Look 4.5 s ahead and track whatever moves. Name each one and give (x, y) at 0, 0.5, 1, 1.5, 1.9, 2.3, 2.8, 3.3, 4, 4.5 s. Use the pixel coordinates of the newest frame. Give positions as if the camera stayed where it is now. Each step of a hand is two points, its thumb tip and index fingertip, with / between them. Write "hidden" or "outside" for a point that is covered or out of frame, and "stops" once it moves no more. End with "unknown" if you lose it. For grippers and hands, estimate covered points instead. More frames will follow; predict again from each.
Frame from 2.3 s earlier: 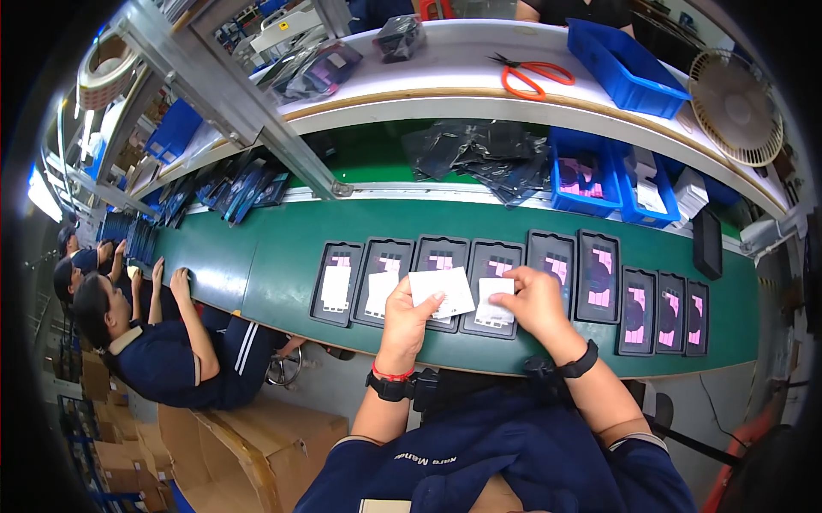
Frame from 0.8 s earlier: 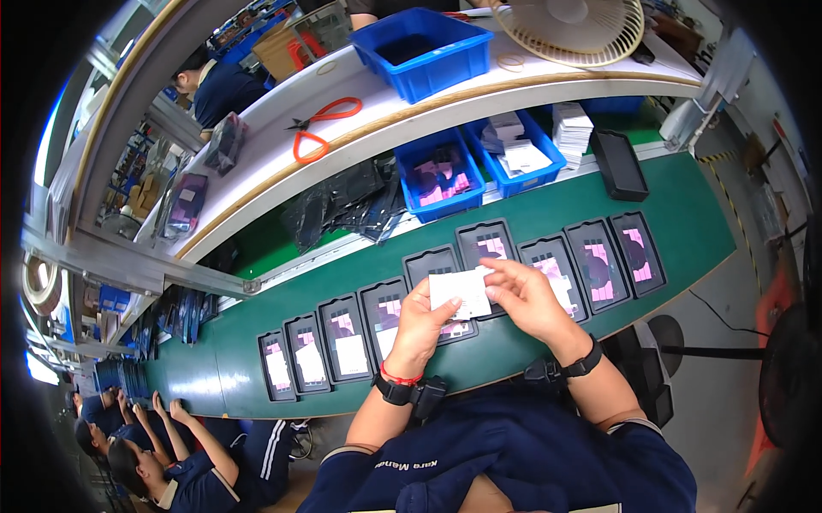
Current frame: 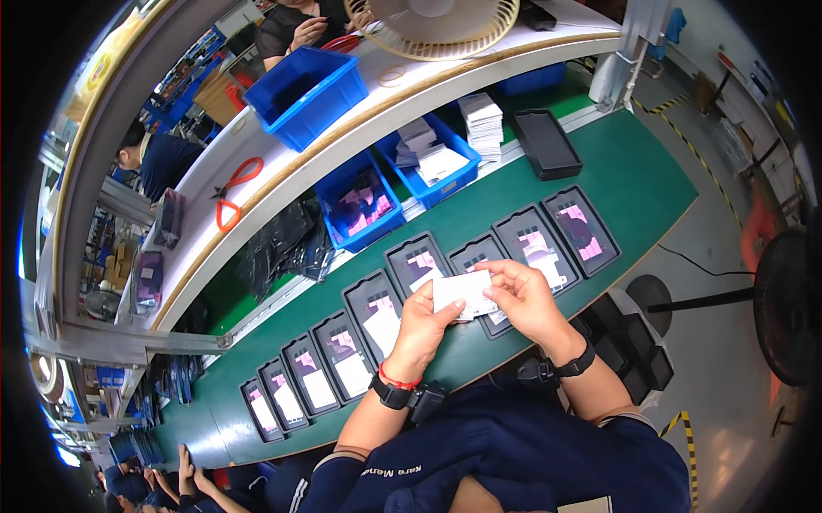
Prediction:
stack of white cards: (462, 295) (479, 281) (500, 277) (511, 255) (422, 164) (433, 167) stops
black tray with pink insert: (581, 231) (581, 231) (581, 231) (581, 231) (573, 230) (565, 236) (557, 241) stops
shiny antistatic bag: hidden hidden hidden hidden hidden hidden hidden (181, 387) (223, 431) (207, 446)
shiny antistatic bag: hidden hidden hidden hidden hidden hidden hidden (291, 247) (249, 415) (248, 424)
white card: hidden hidden hidden (541, 269) (581, 243) (572, 253) hidden hidden (562, 260) (562, 260)
left hand: (463, 301)/(461, 282) (478, 286)/(479, 271) (500, 282)/(501, 271) (506, 264)/(507, 255) (419, 169)/(402, 154) (368, 241)/(367, 217) (277, 287)/(272, 248) (228, 369)/(226, 343) (279, 432)/(252, 407) (288, 437)/(259, 415)
right hand: (486, 293)/(479, 270) (540, 251)/(543, 236) (522, 268)/(527, 262) (544, 247)/(537, 243) (590, 233)/(595, 217) (578, 242)/(586, 217) (328, 240)/(306, 225) (313, 208)/(299, 201) (293, 423)/(279, 407) (290, 428)/(284, 409)

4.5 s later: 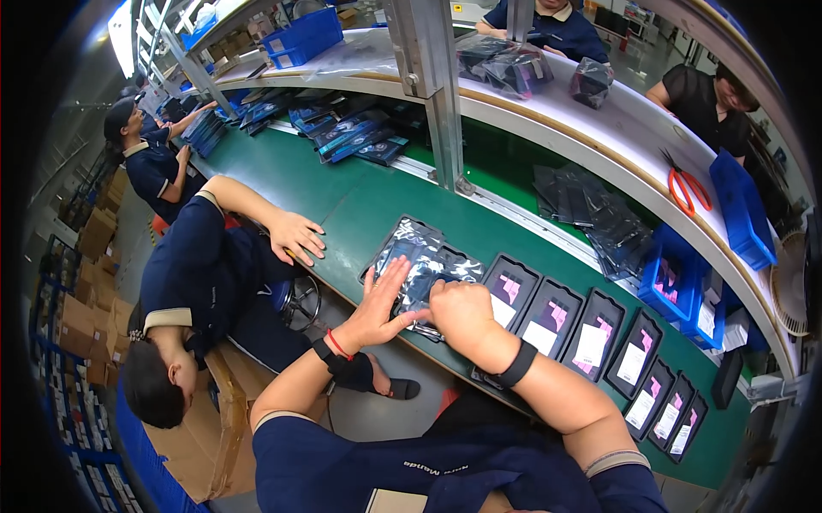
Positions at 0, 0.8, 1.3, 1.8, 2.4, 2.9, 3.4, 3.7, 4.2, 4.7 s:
black tray with pink insert: (547, 323) (547, 323) (547, 323) (547, 323) (547, 323) (547, 323) (521, 312) (463, 264) hidden hidden
black tray with pink insert: (593, 337) (593, 337) (593, 337) (593, 337) (593, 337) (593, 337) (593, 337) (515, 291) hidden hidden
black tray with pink insert: (635, 353) (635, 353) (635, 353) (635, 353) (635, 353) (635, 353) (612, 361) (544, 311) hidden hidden
black tray with pink insert: (649, 399) (649, 399) (649, 399) (649, 399) (649, 399) (649, 399) (649, 399) (649, 399) (649, 399) (574, 334)
black tray with pink insert: (670, 412) (670, 412) (670, 412) (670, 412) (670, 412) (670, 412) (670, 412) (670, 412) (660, 410) (609, 361)
black tray with pink insert: (687, 427) (687, 427) (687, 427) (687, 427) (687, 427) (687, 427) (687, 427) (687, 427) (684, 420) (650, 372)
shiny antistatic bag: (403, 254) (452, 248) (452, 248) (452, 248) (452, 248) (452, 248) (452, 248) (448, 230) hidden hidden
shiny antistatic bag: (446, 285) (457, 280) (461, 279) (461, 279) (461, 279) (461, 279) (461, 279) (401, 241) (346, 226) hidden
shiny antistatic bag: hidden (506, 299) (506, 299) (506, 299) (506, 299) (506, 299) (485, 295) (426, 251) (404, 238) (404, 238)
shiny antistatic bag: hidden hidden hidden hidden (505, 168) (564, 311) (545, 310) (487, 265) (445, 250) (445, 250)
shiny antistatic bag: hidden (574, 200) (618, 315) (606, 335) (606, 335) (606, 335) (606, 335) (549, 294) (512, 279) (512, 279)
shiny antistatic bag: hidden hidden hidden hidden hidden (577, 211) (625, 356) (562, 309) (559, 302) (559, 302)
white card: (667, 421) (667, 421) (667, 421) (667, 421) (667, 421) (667, 421) (667, 421) (667, 421) (652, 423) (601, 373)
white card: (681, 439) (681, 439) (681, 439) (681, 439) (681, 439) (681, 439) (681, 439) (681, 439) (663, 413) (641, 383)
left hand: (416, 321)/(412, 271) (465, 287)/(472, 253) (537, 203)/(542, 190) (521, 210)/(535, 173) (479, 179)/(482, 169) (522, 335)/(541, 317) (509, 382)/(527, 331) (456, 328)/(469, 281) (503, 214)/(523, 180) (498, 187)/(516, 167)
right hand: (430, 318)/(447, 300) (570, 237)/(565, 201) (596, 335)/(608, 311) (596, 278)/(607, 260) (509, 207)/(521, 161) (589, 240)/(587, 217) (589, 409)/(612, 361) (527, 360)/(548, 313) (673, 415)/(693, 415) (630, 376)/(661, 363)

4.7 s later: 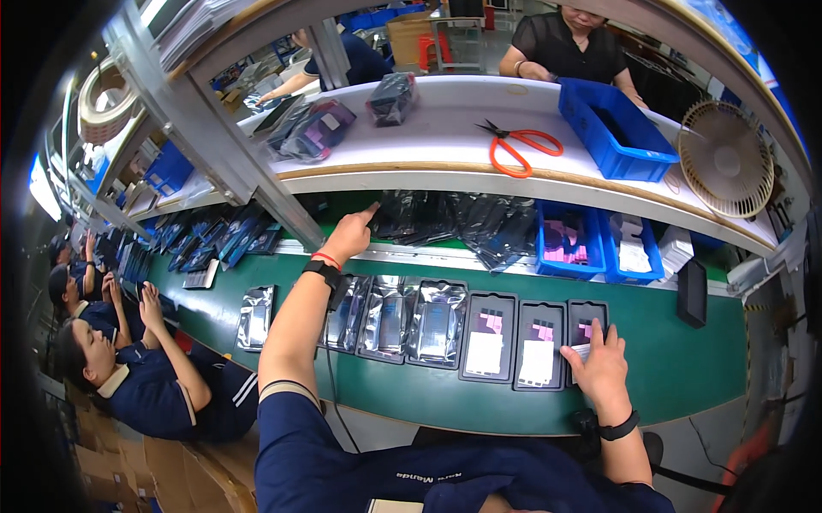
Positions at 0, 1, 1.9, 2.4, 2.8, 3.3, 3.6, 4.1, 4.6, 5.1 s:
shiny antistatic bag: (256, 318) (256, 318) (256, 318) (256, 318) (256, 318) (230, 336) hidden hidden hidden hidden
shiny antistatic bag: (318, 317) (318, 317) (318, 317) (318, 317) (318, 317) (269, 311) (248, 306) stops
shiny antistatic bag: (344, 314) (344, 314) (344, 314) (344, 314) (344, 314) (304, 301) (255, 294) stops
shiny antistatic bag: (388, 317) (388, 317) (388, 317) (388, 317) (388, 317) (340, 307) (284, 298) stops
shiny antistatic bag: (437, 323) (437, 323) (437, 323) (437, 323) (471, 333) (379, 317) (315, 304) stops
shiny antistatic bag: hidden hidden (539, 347) (537, 361) (529, 343) (429, 334) (350, 313) (355, 318) stops
shiny antistatic bag: hidden hidden (407, 216) (535, 292) (577, 339) (476, 341) (408, 318) stops
empty black tray: (692, 292) (692, 292) (692, 292) (692, 292) (692, 292) (692, 292) (692, 292) (688, 300) (605, 324) (489, 344)
left hand: (366, 233)/(377, 206) (503, 388)/(504, 361) (390, 232)/(397, 203) (508, 317)/(527, 292) (539, 397)/(536, 351) (441, 383)/(437, 344) (347, 345)/(344, 320) (539, 382)/(547, 362) (599, 345)/(587, 346) (512, 327)/(496, 335)
right hand: (567, 352)/(600, 324) (378, 234)/(381, 233) (544, 391)/(540, 372) (569, 316)/(552, 312) (581, 342)/(605, 331) (484, 342)/(505, 320) (535, 298)/(553, 273) (695, 318)/(700, 318) (601, 354)/(613, 350) (625, 339)/(622, 348)

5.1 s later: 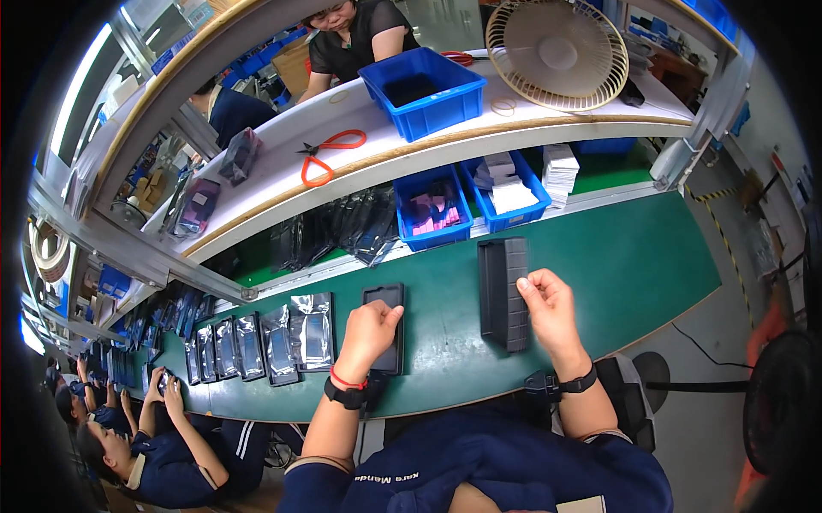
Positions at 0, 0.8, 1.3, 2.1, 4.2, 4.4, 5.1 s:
empty black tray: (498, 294) (430, 325) stops
empty black tray: hidden (515, 305) (495, 311) stops
empty black tray: hidden hidden (563, 305) (568, 315) (582, 289) stops
empty black tray: hidden hidden (562, 309) (593, 288) (572, 284) stops
left hand: (404, 309)/(394, 320) (519, 296)/(513, 310) (561, 290)/(552, 307) (574, 284)/(559, 292) (526, 381)/(554, 365) (537, 386)/(563, 372) (534, 386)/(560, 374)
right hand: (520, 282)/(522, 291) (532, 297)/(536, 305) (576, 292)/(575, 300) (622, 275)/(616, 278) (537, 389)/(545, 393) (555, 396)/(554, 398) (558, 382)/(558, 391)

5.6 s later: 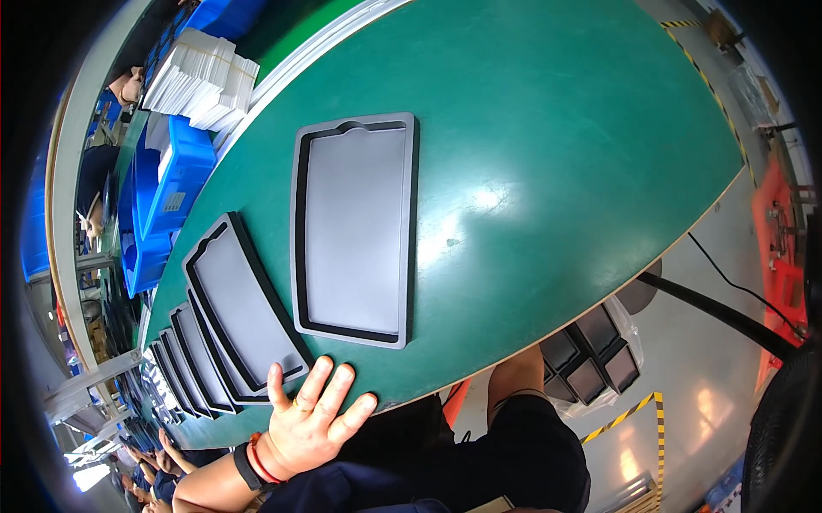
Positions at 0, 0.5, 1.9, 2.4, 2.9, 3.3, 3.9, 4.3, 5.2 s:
empty black tray: (187, 360) (187, 360) (187, 360) (198, 352) (192, 364) (171, 381) (179, 386) stops
empty black tray: hidden hidden (258, 346) (265, 344) (227, 327) (189, 352) stops
empty black tray: (244, 305) (244, 305) (219, 327) (199, 347) (260, 296) (203, 364) (195, 354) stops
empty black tray: (355, 231) (355, 231) (355, 231) (355, 231) (342, 189) (211, 293) (190, 321) stops
tall stack of black trays: hidden hidden (509, 44) (300, 24) (300, 24) (300, 24) (361, 32) outside outside
empty black tray: hidden hidden hidden hidden hidden hidden hidden (230, 96) (189, 314)
empty black tray: hidden hidden hidden hidden hidden hidden hidden (263, 79) (315, 264)
left hand: (346, 414)/(373, 394) (349, 412)/(375, 392) (365, 331)/(364, 292) (266, 383)/(255, 368) (250, 391)/(239, 371) (215, 406)/(200, 386) (370, 51)/(378, 89) (319, 94)/(327, 109) (349, 239)/(356, 270)
right hand: (499, 276)/(507, 282) (510, 285)/(518, 291) outside (249, 335)/(264, 321) (306, 266)/(310, 190) (217, 333)/(223, 279) (373, 46)/outside outside (378, 230)/(386, 247)

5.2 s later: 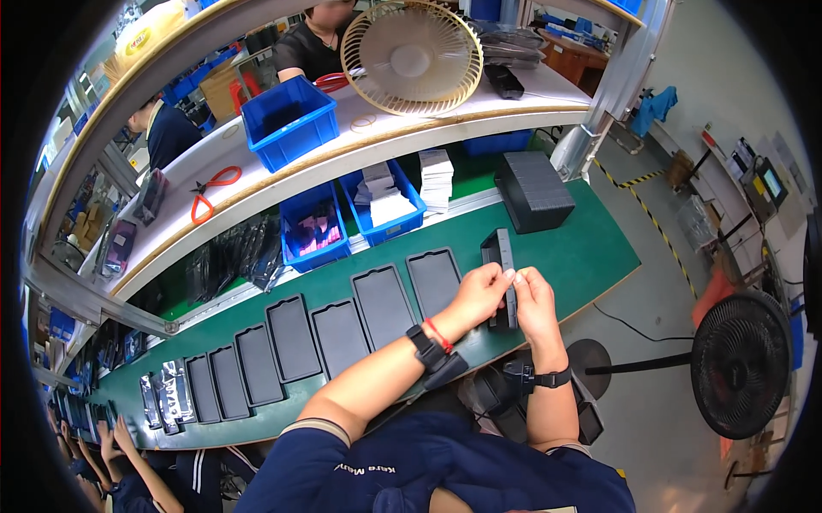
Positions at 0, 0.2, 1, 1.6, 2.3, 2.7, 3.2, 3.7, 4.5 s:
empty black tray: (506, 277) (543, 276) (536, 295) (536, 295) (536, 295) (536, 295) (525, 287) (478, 289) (441, 316)
empty black tray: hidden hidden hidden (530, 205) (594, 253) (594, 253) (594, 253) (594, 253) hidden
empty black tray: hidden hidden hidden (505, 215) (527, 240) (582, 261) stops
empty black tray: hidden hidden hidden (514, 208) (539, 234) (520, 225) (639, 243) (595, 256) (559, 272)
left hand: (512, 275)/(500, 292) (514, 268)/(504, 288) (522, 202)/(517, 209) (533, 250)/(521, 247) (551, 275)/(539, 277) (534, 269)/(520, 273) (520, 352)/(528, 313) (472, 351)/(480, 314) (302, 391)/(274, 347)
right hand: (517, 276)/(514, 285) (563, 272)/(556, 280) (532, 196)/(535, 179) (535, 240)/(536, 245) (558, 256)/(561, 258) (620, 241)/(628, 242) (643, 243)/(653, 231) (598, 260)/(610, 243) (330, 228)/(337, 210)

